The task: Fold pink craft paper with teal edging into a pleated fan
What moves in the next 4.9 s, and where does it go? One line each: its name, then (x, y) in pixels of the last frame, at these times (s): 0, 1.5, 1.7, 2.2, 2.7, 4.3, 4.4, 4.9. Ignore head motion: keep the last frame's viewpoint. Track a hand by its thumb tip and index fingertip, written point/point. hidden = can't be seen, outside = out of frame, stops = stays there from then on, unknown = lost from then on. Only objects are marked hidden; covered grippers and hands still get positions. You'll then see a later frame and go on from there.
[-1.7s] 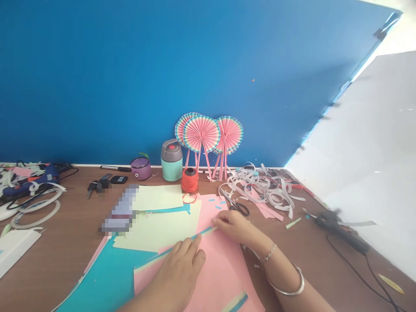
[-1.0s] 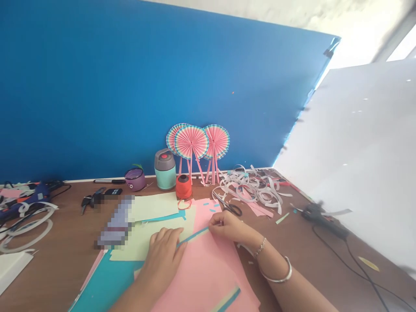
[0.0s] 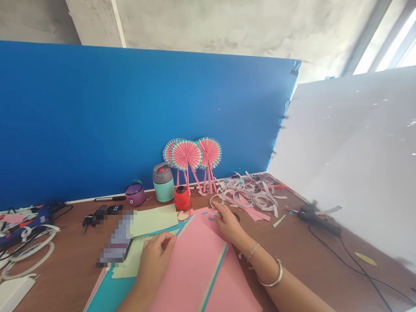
pink paper sheet with teal edging: (190, 267) (190, 212) (190, 212) (183, 213) (185, 231) (188, 243) (187, 241) (192, 231)
left hand: (174, 237)/(175, 247) (169, 232)/(172, 229) (171, 232)/(169, 243) (158, 228)/(156, 240) (157, 246)/(164, 244) (187, 259)/(191, 265) (186, 261)/(191, 266) (178, 256)/(187, 260)
right hand: (216, 215)/(210, 208) (206, 220)/(207, 222) (206, 220)/(206, 222) (218, 205)/(216, 207) (206, 229)/(202, 216) (203, 265)/(187, 239) (203, 270)/(183, 241) (219, 241)/(213, 246)

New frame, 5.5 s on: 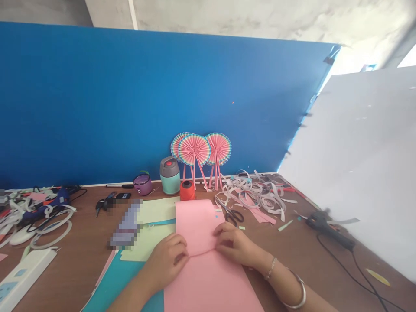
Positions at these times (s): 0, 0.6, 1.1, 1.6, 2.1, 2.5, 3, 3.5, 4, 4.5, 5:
left hand: (184, 254)/(187, 261) (181, 248)/(181, 257) (181, 250)/(183, 251) (184, 261)/(201, 253) (176, 254)/(190, 256) (177, 250)/(190, 256) (178, 251)/(189, 256) (179, 251)/(190, 255) (177, 251)/(190, 257) (172, 249)/(188, 258) (167, 250)/(184, 259)
right hand: (220, 248)/(218, 251) (221, 244)/(222, 247) (223, 243)/(221, 243) (221, 247)/(204, 250) (223, 247)/(207, 247) (225, 241)/(210, 235) (219, 245)/(217, 247) (220, 242)/(223, 247) (218, 245)/(223, 235) (215, 244)/(219, 230) (215, 247)/(219, 231)

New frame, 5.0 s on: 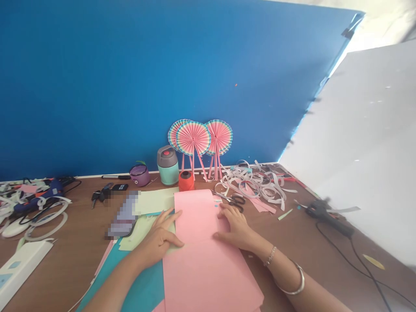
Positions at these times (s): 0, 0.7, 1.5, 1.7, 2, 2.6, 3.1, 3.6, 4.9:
pink paper sheet with teal edging: (196, 216) (194, 218) (199, 201) (194, 202) (184, 197) (187, 197) (184, 204) (190, 204) (191, 205)
left hand: (166, 240)/(184, 248) (161, 238)/(174, 246) (188, 229)/(190, 221) (196, 221)/(196, 227) (176, 201)/(178, 214) (186, 223)/(195, 217) (191, 228)/(194, 231) (186, 229)/(192, 233) (173, 225)/(166, 232)
right hand: (215, 236)/(219, 220) (215, 231)/(211, 226) (215, 217)/(214, 221) (206, 222)/(205, 224) (204, 233)/(207, 216) (203, 231)/(200, 226) (210, 224)/(206, 228) (210, 229)/(205, 230) (211, 220)/(219, 224)

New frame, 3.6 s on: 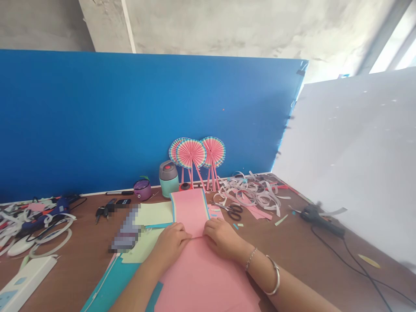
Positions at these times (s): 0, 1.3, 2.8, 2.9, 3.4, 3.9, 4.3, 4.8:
left hand: (187, 237)/(193, 242) (175, 235)/(168, 242) (174, 238)/(186, 234) (174, 238)/(193, 234) (178, 242)/(197, 241) (160, 243)/(178, 248) (165, 230)/(179, 227) (176, 219)/(173, 236)
right hand: (210, 237)/(205, 239) (211, 230)/(219, 233) (212, 230)/(217, 232) (212, 230)/(217, 232) (210, 234)/(200, 240) (219, 234)/(213, 240) (214, 231)/(210, 235) (214, 225)/(210, 225)

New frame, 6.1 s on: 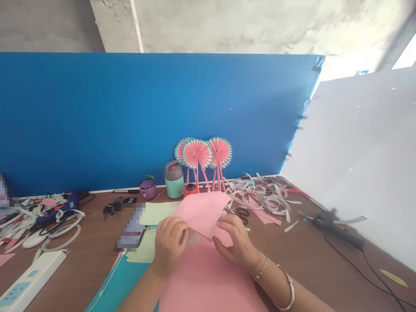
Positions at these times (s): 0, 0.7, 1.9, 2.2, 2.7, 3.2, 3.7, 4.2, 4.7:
left hand: (184, 226)/(189, 229) (186, 233)/(200, 230) (184, 241)/(189, 248) (184, 243)/(186, 250) (186, 238)/(180, 246) (185, 238)/(180, 246) (184, 239)/(180, 246) (184, 239)/(187, 240) (191, 241)/(201, 243)
right hand: (217, 235)/(214, 224) (222, 231)/(212, 230) (223, 235)/(223, 240) (223, 234)/(228, 239) (220, 233)/(229, 237) (220, 233)/(229, 235) (220, 234)/(229, 235) (221, 234)/(228, 234) (222, 234)/(213, 237)

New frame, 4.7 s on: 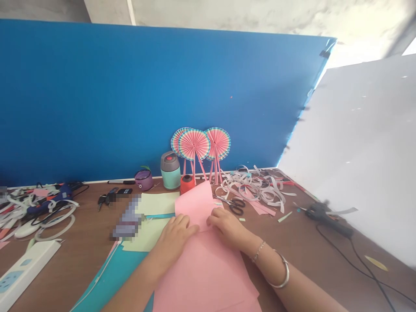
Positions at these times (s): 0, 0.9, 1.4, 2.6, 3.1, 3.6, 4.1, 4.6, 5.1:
pink paper sheet with teal edging: (196, 208) (196, 210) (203, 202) (191, 209) stops
left hand: (187, 231)/(196, 233) (172, 234)/(180, 244) (164, 217)/(170, 218) (189, 229)/(196, 231) (180, 233)/(184, 239) (177, 229)/(179, 230) (176, 228)/(177, 229) (171, 231)/(177, 234) (175, 229)/(195, 230)
right hand: (217, 225)/(209, 227) (225, 228)/(219, 235) (216, 218)/(214, 218) (212, 228)/(208, 232) (214, 227)/(212, 232) (215, 224)/(217, 227) (215, 223)/(216, 225) stops

